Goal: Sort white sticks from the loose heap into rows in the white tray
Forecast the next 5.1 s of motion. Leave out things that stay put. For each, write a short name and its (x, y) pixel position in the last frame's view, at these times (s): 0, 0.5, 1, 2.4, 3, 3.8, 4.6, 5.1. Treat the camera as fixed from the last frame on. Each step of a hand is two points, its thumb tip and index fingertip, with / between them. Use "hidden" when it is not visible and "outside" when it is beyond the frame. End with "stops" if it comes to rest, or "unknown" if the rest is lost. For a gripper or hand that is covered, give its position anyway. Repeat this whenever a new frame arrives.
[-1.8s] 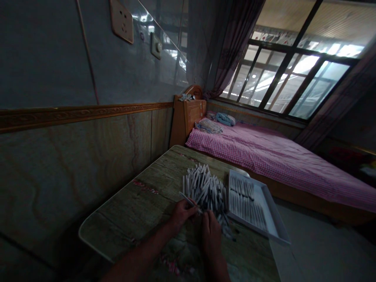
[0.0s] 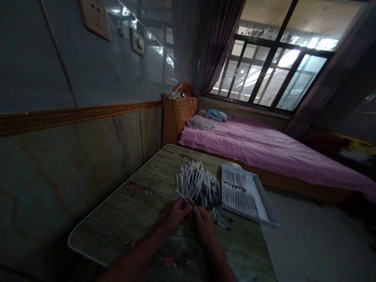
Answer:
white pen-like stick: (185, 199) (239, 215) (234, 215) (211, 219) (211, 215) (213, 219) (255, 193) (250, 184)
left hand: (195, 208)/(191, 203) (213, 224)/(220, 225) (216, 217)/(219, 217) (199, 200)/(196, 197) (202, 202)/(199, 199) (206, 206)/(202, 201) (200, 196)/(202, 197) (202, 196)/(202, 198)
right hand: (196, 206)/(193, 217) (241, 228)/(235, 227) (239, 230)/(233, 228) (222, 235)/(218, 230) (224, 235)/(220, 230) unknown

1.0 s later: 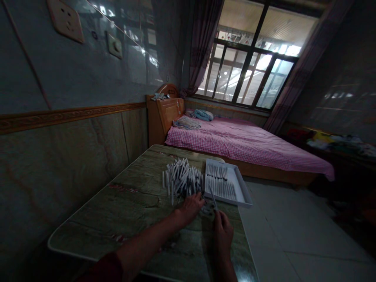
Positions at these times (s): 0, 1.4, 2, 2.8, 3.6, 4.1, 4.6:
white pen-like stick: (214, 201) (193, 207) (193, 203) (194, 205) (233, 181) (230, 175) (217, 180)
left hand: (199, 205)/(202, 205) (181, 191)/(180, 189) (184, 192)/(182, 191) (187, 195)/(185, 192) (182, 187)/(185, 189) (184, 188)/(186, 190) (184, 188)/(188, 193)
right hand: (217, 212)/(213, 212) (203, 218)/(200, 216) (204, 218)/(202, 215) unknown

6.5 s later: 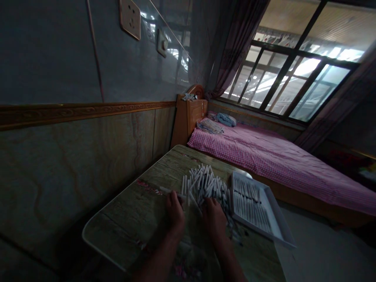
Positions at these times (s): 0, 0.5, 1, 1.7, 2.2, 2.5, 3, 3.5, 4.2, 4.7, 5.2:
white pen-like stick: (178, 197) (180, 191) (190, 192) (194, 196) (198, 199) (198, 198) (194, 195) (195, 196) (197, 197) (204, 202) (198, 196)
left hand: (174, 190)/(178, 195) (183, 188)/(185, 194) (192, 189)/(192, 197) (197, 192)/(197, 201) (204, 199)/(200, 200) (204, 199)/(200, 199) (199, 194)/(196, 196) (201, 194)/(196, 197) (202, 195)/(197, 198) (212, 206)/(206, 204) (203, 195)/(201, 197)
right hand: (207, 207)/(203, 200) (223, 214)/(222, 208) (217, 208)/(218, 211) (223, 220)/(225, 221) (224, 222)/(225, 222) (226, 221)/(226, 223) (226, 218)/(224, 217) (219, 220)/(214, 214) (221, 220)/(217, 214) (219, 221)/(215, 213) (230, 219)/(228, 213)

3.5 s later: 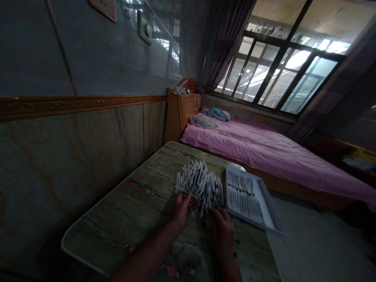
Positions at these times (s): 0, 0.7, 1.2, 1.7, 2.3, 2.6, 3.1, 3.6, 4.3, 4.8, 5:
white pen-like stick: (187, 193) (190, 194) (197, 199) (190, 193) (193, 195) (194, 196) (193, 195) (196, 197) (196, 198) stops
left hand: (194, 191)/(189, 194) (194, 192)/(190, 195) (205, 203)/(199, 201) (195, 192)/(194, 194) (199, 194)/(196, 195) (200, 195)/(197, 196) (199, 196)/(196, 195) (202, 198)/(197, 197) (204, 200)/(198, 199) (208, 205)/(201, 204) (207, 204)/(201, 202)
right hand: (213, 215)/(208, 210) (214, 216)/(210, 210) (213, 217)/(209, 209) (224, 214)/(221, 208) (237, 256)/(234, 253) (229, 240)/(229, 247) (213, 206)/(211, 205) (211, 208)/(210, 204) (212, 209)/(209, 206) (211, 215)/(208, 214) (214, 214)/(208, 218)

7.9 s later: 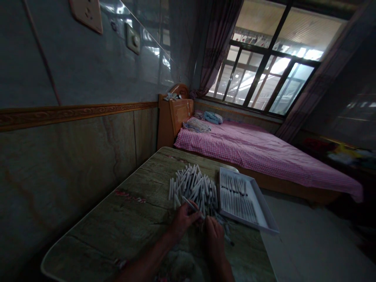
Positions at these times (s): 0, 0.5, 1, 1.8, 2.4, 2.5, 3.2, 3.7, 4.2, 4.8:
white pen-like stick: (193, 207) (192, 204) (192, 204) (258, 192) (250, 190) (246, 192) hidden hidden hidden hidden
left hand: (202, 213)/(196, 210) (201, 211)/(196, 207) (200, 209)/(196, 203) (197, 204)/(195, 206) (197, 211)/(197, 210) (197, 217)/(199, 213) (193, 217)/(192, 213) stops
right hand: (206, 218)/(204, 230) (205, 216)/(202, 223) (202, 216)/(199, 216) (263, 202)/(261, 205) (253, 192)/(250, 191) (246, 194)/(244, 191) (206, 218)/(206, 218) (207, 218)/(206, 221) (206, 217)/(206, 221) (209, 217)/(207, 219)

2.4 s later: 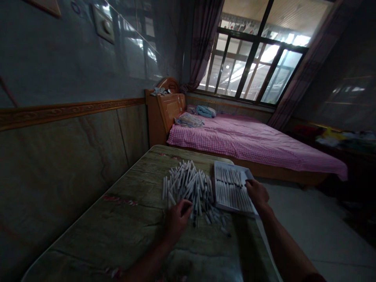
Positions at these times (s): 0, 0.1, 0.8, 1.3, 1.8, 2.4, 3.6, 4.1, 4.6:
left hand: (192, 208)/(192, 207) (192, 213)/(194, 210) (188, 214)/(187, 210) (186, 212)/(187, 209) (187, 212)/(187, 210) (188, 212)/(190, 207) (180, 195)/(178, 196) (183, 195)/(182, 196) (183, 196)/(181, 196)
right hand: (247, 183)/(245, 182) (240, 185)/(238, 182) (201, 214)/(201, 214) (203, 214)/(202, 216) (201, 213)/(202, 216) (204, 212)/(202, 214) (222, 220)/(220, 214) (227, 216)/(226, 216) (226, 216)/(225, 219)

